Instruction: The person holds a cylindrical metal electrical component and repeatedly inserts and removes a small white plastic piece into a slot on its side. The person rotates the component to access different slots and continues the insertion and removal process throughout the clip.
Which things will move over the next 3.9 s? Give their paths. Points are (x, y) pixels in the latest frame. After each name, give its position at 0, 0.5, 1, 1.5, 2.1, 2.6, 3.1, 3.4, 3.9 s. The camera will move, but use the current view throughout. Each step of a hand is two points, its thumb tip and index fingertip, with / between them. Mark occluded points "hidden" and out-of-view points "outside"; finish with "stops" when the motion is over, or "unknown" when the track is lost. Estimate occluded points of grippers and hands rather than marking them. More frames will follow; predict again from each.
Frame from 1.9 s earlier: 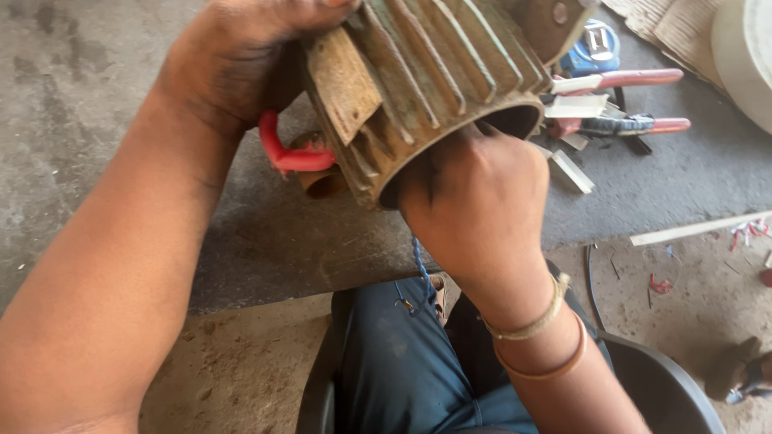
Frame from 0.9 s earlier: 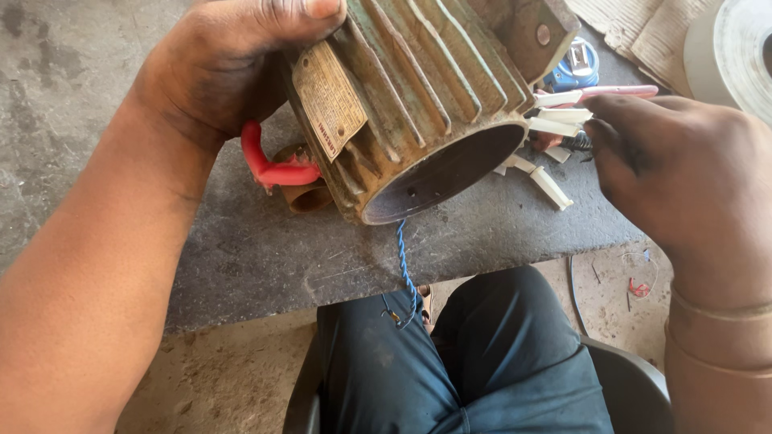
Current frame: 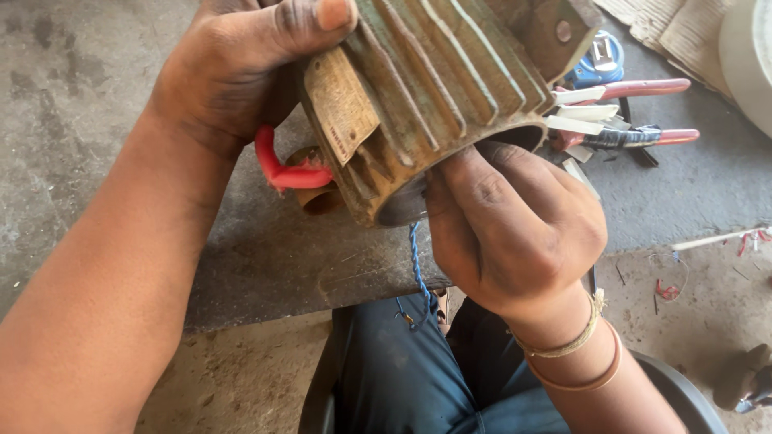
white plastic slot insulation strip: hidden hidden hidden hidden hidden (456, 187) (545, 153) hidden hidden
left hand: (321, 28)/(355, 22) (331, 27)/(352, 21) (336, 20)/(351, 27) (342, 9)/(352, 32) (328, 7)/(340, 12) (316, 19)/(321, 32) (307, 30)/(313, 39) (306, 24)/(307, 44) (315, 21)/(331, 21)
right hand: (431, 163)/(437, 134) (434, 171)/(439, 165) (426, 168)/(432, 141) (432, 153)/(435, 146) (429, 157)/(436, 147) (468, 210)/(477, 199) (561, 167)/(567, 153) (564, 171)/(570, 142) (429, 161)/(439, 147)

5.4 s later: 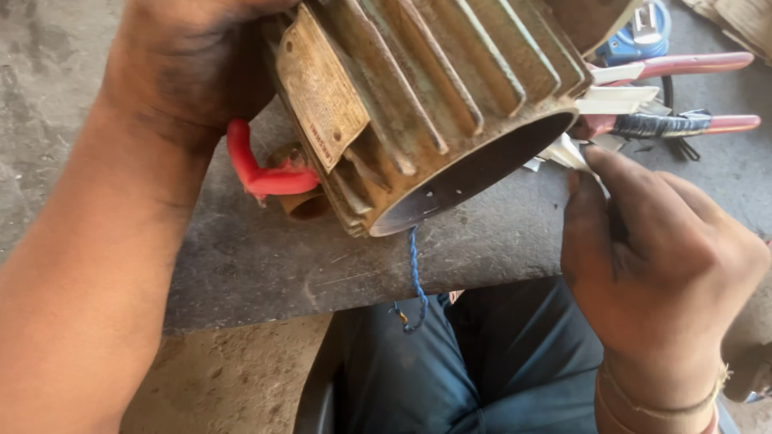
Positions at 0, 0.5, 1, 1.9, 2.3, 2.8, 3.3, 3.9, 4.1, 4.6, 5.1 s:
finned metal motor housing: (428, 84) (427, 77) (429, 75) (425, 74) (430, 69) (431, 74) (430, 71) (420, 70) (432, 67) (417, 84) (396, 94)
white plastic slot insulation strip: (572, 154) hidden hidden hidden hidden hidden hidden hidden hidden (458, 196) (420, 190)
left hand: (282, 0)/outside outside outside outside outside outside outside outside/(291, 25) outside/(329, 6) outside/(290, 28) (246, 35)/outside
right hand: (588, 186)/(600, 162) (541, 201)/(553, 172) (418, 170)/(429, 134) (425, 157)/(419, 142) (429, 150)/(434, 141) (439, 149)/(443, 140) (426, 152)/(429, 143) (416, 151)/(415, 139) (443, 161)/(443, 145) (474, 222)/(489, 197) (422, 205)/(427, 179)

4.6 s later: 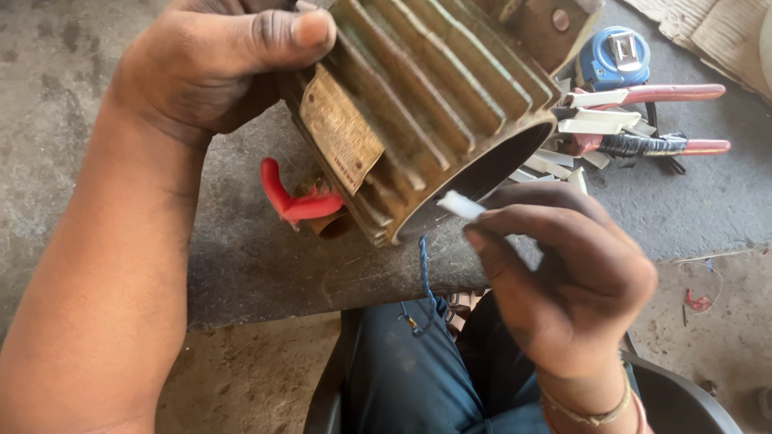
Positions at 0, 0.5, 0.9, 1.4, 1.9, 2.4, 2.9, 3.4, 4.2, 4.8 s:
finned metal motor housing: (425, 106) (406, 116) (414, 110) (413, 111) (418, 108) (413, 108) (416, 111) (420, 107) stops
white plastic slot insulation strip: (462, 206) (427, 200) (568, 158) hidden hidden hidden hidden (443, 197) hidden hidden
left hand: (308, 35)/(315, 60) (277, 66)/(317, 33) (290, 59)/outside (289, 63)/outside (295, 56)/(334, 33) (290, 57)/outside (297, 61)/(348, 19) (304, 58)/outside (302, 49)/(328, 41) (306, 51)/(335, 34)
right hand: (477, 230)/(490, 206) (429, 215)/(434, 190) (566, 175)/(577, 154) (414, 222)/(419, 203) (436, 187)/(431, 155) (416, 186)/(406, 149) (419, 195)/(413, 164) (464, 206)/(469, 193) (476, 228)/(476, 185) (490, 230)/(500, 212)

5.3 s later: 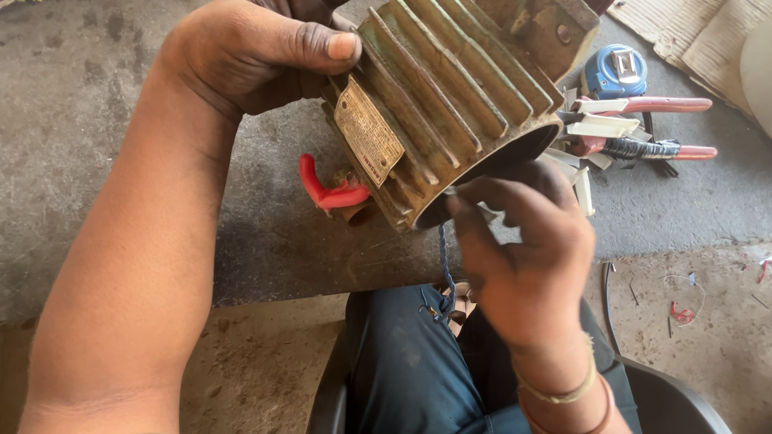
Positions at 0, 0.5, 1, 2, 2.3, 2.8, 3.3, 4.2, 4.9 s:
finned metal motor housing: (446, 108) (452, 108) (455, 104) (457, 108) (456, 105) (453, 108) (453, 107) (457, 106) (463, 100)
white plastic slot insulation strip: (597, 129) (597, 129) (597, 129) (597, 129) (597, 129) (597, 129) (584, 121) (486, 214) hidden
white plastic slot insulation strip: (450, 192) hidden hidden (465, 213) hidden hidden hidden hidden hidden
left hand: (342, 48)/(360, 47) (347, 52)/(374, 36) (350, 54)/(387, 38) (362, 55)/(386, 48) (360, 61)/(400, 35) (355, 59)/(388, 36) (351, 66)/(396, 28) (359, 54)/(386, 35) (359, 52)/(392, 28)
right hand: (460, 204)/(471, 192) (459, 199)/(465, 194) (454, 200)/(454, 188) (480, 232)/(478, 183) (470, 204)/(487, 183) (658, 171)/(676, 153) (594, 142)/(602, 123) (471, 212)/(477, 191) (473, 196)/(490, 172)

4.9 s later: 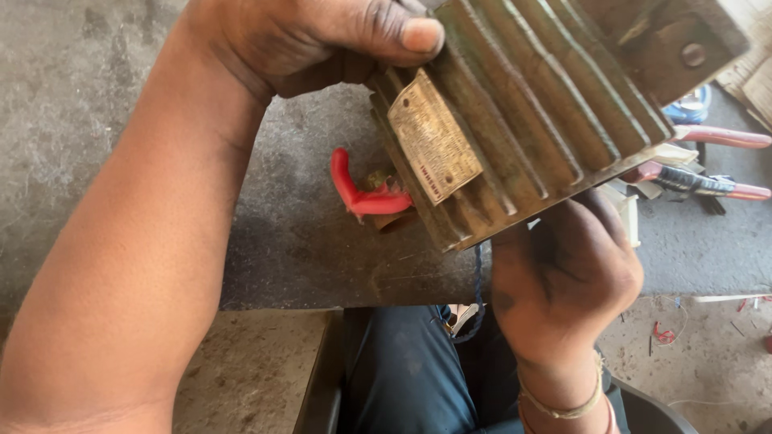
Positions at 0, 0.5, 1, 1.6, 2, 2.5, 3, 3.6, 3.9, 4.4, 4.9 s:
finned metal motor housing: (521, 108) (526, 109) (528, 107) (532, 104) (534, 105) (528, 108) (524, 107) (532, 106) (540, 102) stops
left hand: (417, 40)/(449, 16) (419, 46)/(428, 39) (436, 37)/(445, 29) (433, 38)/(440, 24) (447, 37)/(441, 32) (423, 43)/(431, 32) (419, 43)/(435, 32) (438, 41)/(432, 38) (448, 40)/(447, 41) (465, 47)/(468, 31) (456, 44)/(458, 31)
right hand: (507, 211)/(529, 188) (510, 215)/(525, 191) (511, 209)/(520, 196) (508, 228)/(552, 186) (541, 193)/(565, 180) (643, 221)/(663, 208) (592, 225)/(610, 208) (541, 209)/(544, 199) (545, 206)/(543, 201) (523, 221)/(524, 206) (534, 242)/(542, 218)

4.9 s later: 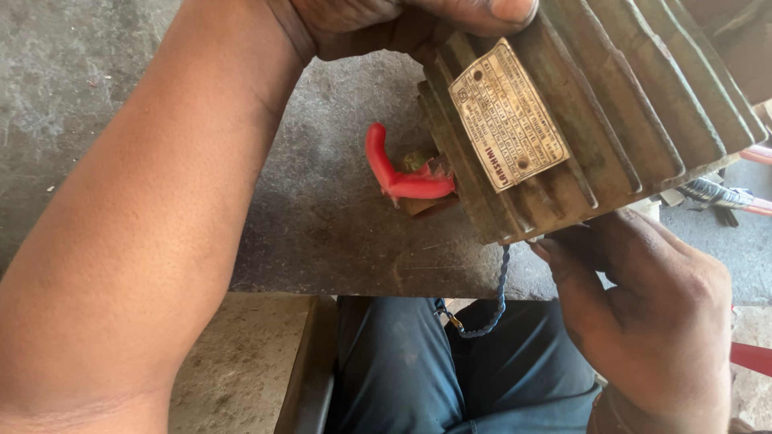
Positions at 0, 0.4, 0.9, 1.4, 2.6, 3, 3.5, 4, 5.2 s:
finned metal motor housing: (591, 92) (587, 95) (584, 97) (588, 93) (560, 95) (563, 94) (570, 94) (564, 99) (582, 95)
white plastic slot insulation strip: hidden hidden hidden hidden hidden (574, 265) (574, 266) (592, 301) hidden
left hand: (511, 21)/(505, 11) (502, 25)/(496, 14) (508, 23)/(496, 21) (510, 22)/(510, 19) (461, 12)/(448, 16) (463, 13)/(450, 17) (473, 24)/(462, 24) (447, 22)/(436, 27) (503, 16)/(480, 28)
right hand: (552, 240)/(562, 216) (566, 249)/(558, 219) (574, 256)/(563, 224) (586, 197)/(599, 208) (541, 227)/(548, 215) (585, 280)/(607, 267) (582, 281)/(575, 248) (575, 307)/(575, 275) (556, 195)/(576, 193)

